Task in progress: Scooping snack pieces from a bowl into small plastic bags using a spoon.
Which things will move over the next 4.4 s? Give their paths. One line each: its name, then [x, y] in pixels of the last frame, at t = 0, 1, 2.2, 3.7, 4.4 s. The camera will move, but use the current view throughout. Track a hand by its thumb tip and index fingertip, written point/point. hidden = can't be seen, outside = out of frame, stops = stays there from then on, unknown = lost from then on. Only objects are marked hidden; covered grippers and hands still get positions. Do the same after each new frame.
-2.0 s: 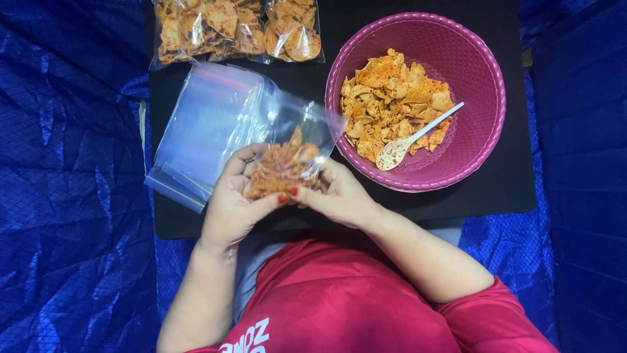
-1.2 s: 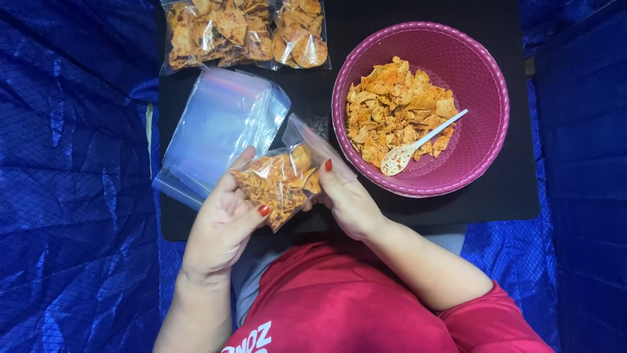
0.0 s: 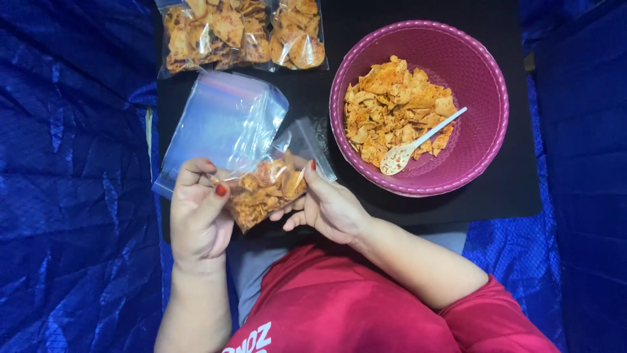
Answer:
small clear zip bag of chips: [272, 183] [297, 170] [319, 170] stops
white plastic spoon: [415, 145] [415, 145] [415, 145] [428, 110] [404, 130]
left hand: [225, 184]/[210, 168] [324, 223]/[280, 128] [339, 199]/[324, 136] stops
right hand: [308, 163]/[279, 157] [317, 182]/[298, 154] [365, 225]/[351, 190] [464, 121]/[457, 111] [433, 134]/[414, 126]

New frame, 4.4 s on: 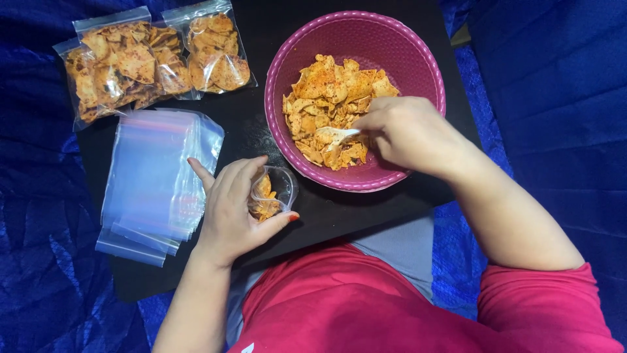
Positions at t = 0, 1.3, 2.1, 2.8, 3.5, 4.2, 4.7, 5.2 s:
small clear zip bag of chips: [268, 194] [261, 195] [267, 195] [268, 195] [267, 194] [263, 194] [260, 194] [241, 189]
white plastic spoon: [349, 133] [306, 162] [369, 124] [346, 145] [348, 134] [294, 172] [366, 143] [363, 103]
left hand: [297, 216]/[264, 162] [286, 213]/[257, 163] [290, 212]/[265, 162] [291, 213]/[264, 166] [291, 211]/[262, 161] [287, 210]/[258, 165] [286, 206]/[255, 165] [255, 177]/[221, 150]
right hand: [376, 133]/[356, 128] [346, 174]/[327, 155] [399, 127]/[401, 144] [376, 148]/[376, 160] [373, 136]/[356, 131] [319, 181]/[319, 180] [389, 156]/[381, 125] [261, 235]/[259, 169]

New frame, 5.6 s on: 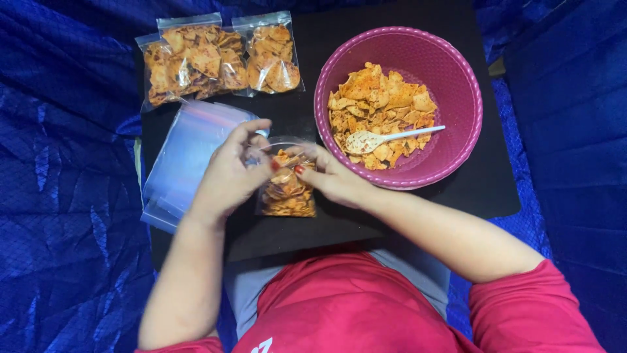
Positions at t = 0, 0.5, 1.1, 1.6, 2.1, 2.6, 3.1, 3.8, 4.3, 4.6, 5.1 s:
small clear zip bag of chips: [287, 180] [300, 173] [294, 134] [295, 134] [295, 133] [295, 151] [294, 157] [292, 164] stops
left hand: [277, 165]/[267, 122] [289, 136]/[289, 138] [296, 165]/[291, 117] [289, 166]/[292, 105] [292, 161]/[290, 114] [290, 165]/[296, 130] [286, 137]/[297, 123] [288, 152]/[297, 140] [287, 138]/[298, 127] [273, 133]/[288, 128] [277, 129]/[293, 123]
right hand: [294, 174]/[284, 157] [312, 138]/[300, 144] [306, 169]/[304, 120] [311, 170]/[304, 138] [314, 163]/[308, 133] [310, 158]/[305, 141] [316, 138]/[302, 138] [310, 151]/[300, 135] [311, 154]/[311, 110] [304, 168]/[313, 108] [320, 140]/[305, 139]

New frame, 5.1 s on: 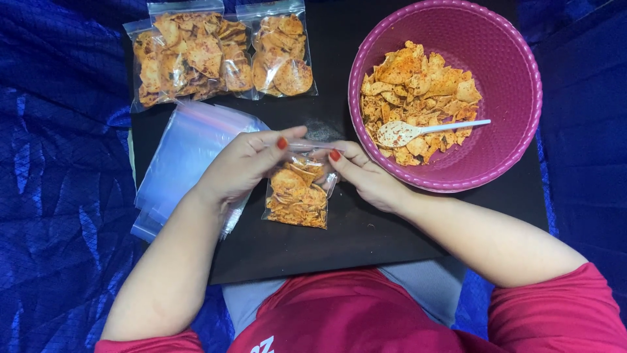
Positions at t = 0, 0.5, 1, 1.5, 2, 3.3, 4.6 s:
small clear zip bag of chips: [301, 183] [299, 176] [306, 171] [308, 155] [307, 154] [314, 153] [313, 178]
left hand: [286, 140]/[304, 132] [287, 129]/[310, 138] [307, 192]/[316, 155] [306, 205]/[316, 132] [304, 203]/[310, 117] [306, 179]/[308, 125] [301, 178]/[307, 157]
right hand: [334, 153]/[316, 149] [321, 183]/[310, 163] [336, 161]/[318, 157] [320, 194]/[320, 133] [324, 186]/[321, 157] [323, 177]/[326, 152] [322, 170]/[320, 159]

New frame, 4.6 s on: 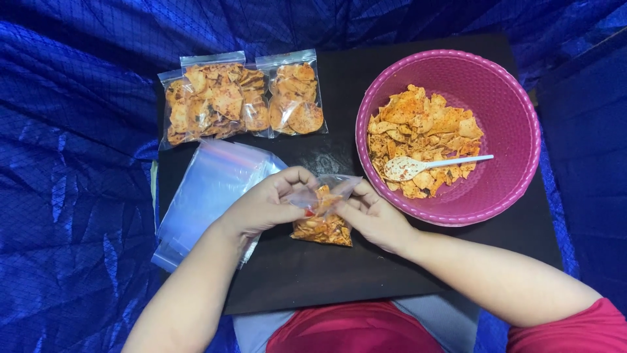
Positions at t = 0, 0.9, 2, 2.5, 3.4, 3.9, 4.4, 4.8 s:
small clear zip bag of chips: [322, 212] [322, 219] [315, 210] [315, 197] [311, 210] [312, 219] stops
left hand: [311, 212]/[317, 192] [325, 223]/[332, 199] [283, 164]/[330, 169] [343, 243]/[301, 147] [332, 261]/[312, 171] [338, 266]/[313, 192] stops
right hand: [331, 203]/[329, 193] [330, 207]/[337, 200] [333, 208]/[328, 198] [333, 237]/[328, 208] [332, 245]/[318, 233] [448, 166]/[453, 163] [444, 167]/[447, 170] [446, 173]/[449, 174]

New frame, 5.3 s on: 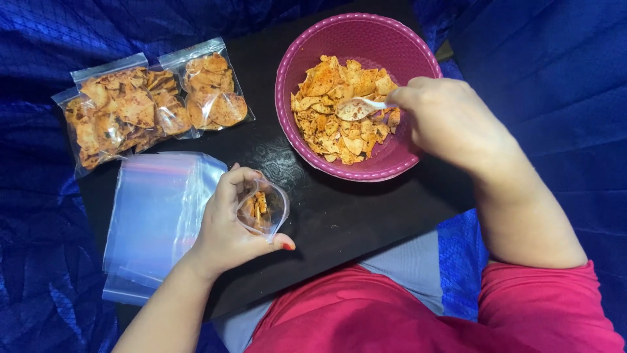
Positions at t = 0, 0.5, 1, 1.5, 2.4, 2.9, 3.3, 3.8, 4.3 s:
white plastic spoon: [377, 106] [352, 123] [350, 126] [364, 117] [354, 132] [292, 186] [328, 150] [351, 122] [348, 152]
right hand: [410, 109]/[396, 109] [377, 121]/[361, 119] [375, 122]/[359, 119] [397, 112]/[374, 110] [395, 129]/[369, 125] [339, 184]/[314, 178] [366, 151]/[347, 145] [383, 130]/[363, 125] [392, 159]/[371, 156]

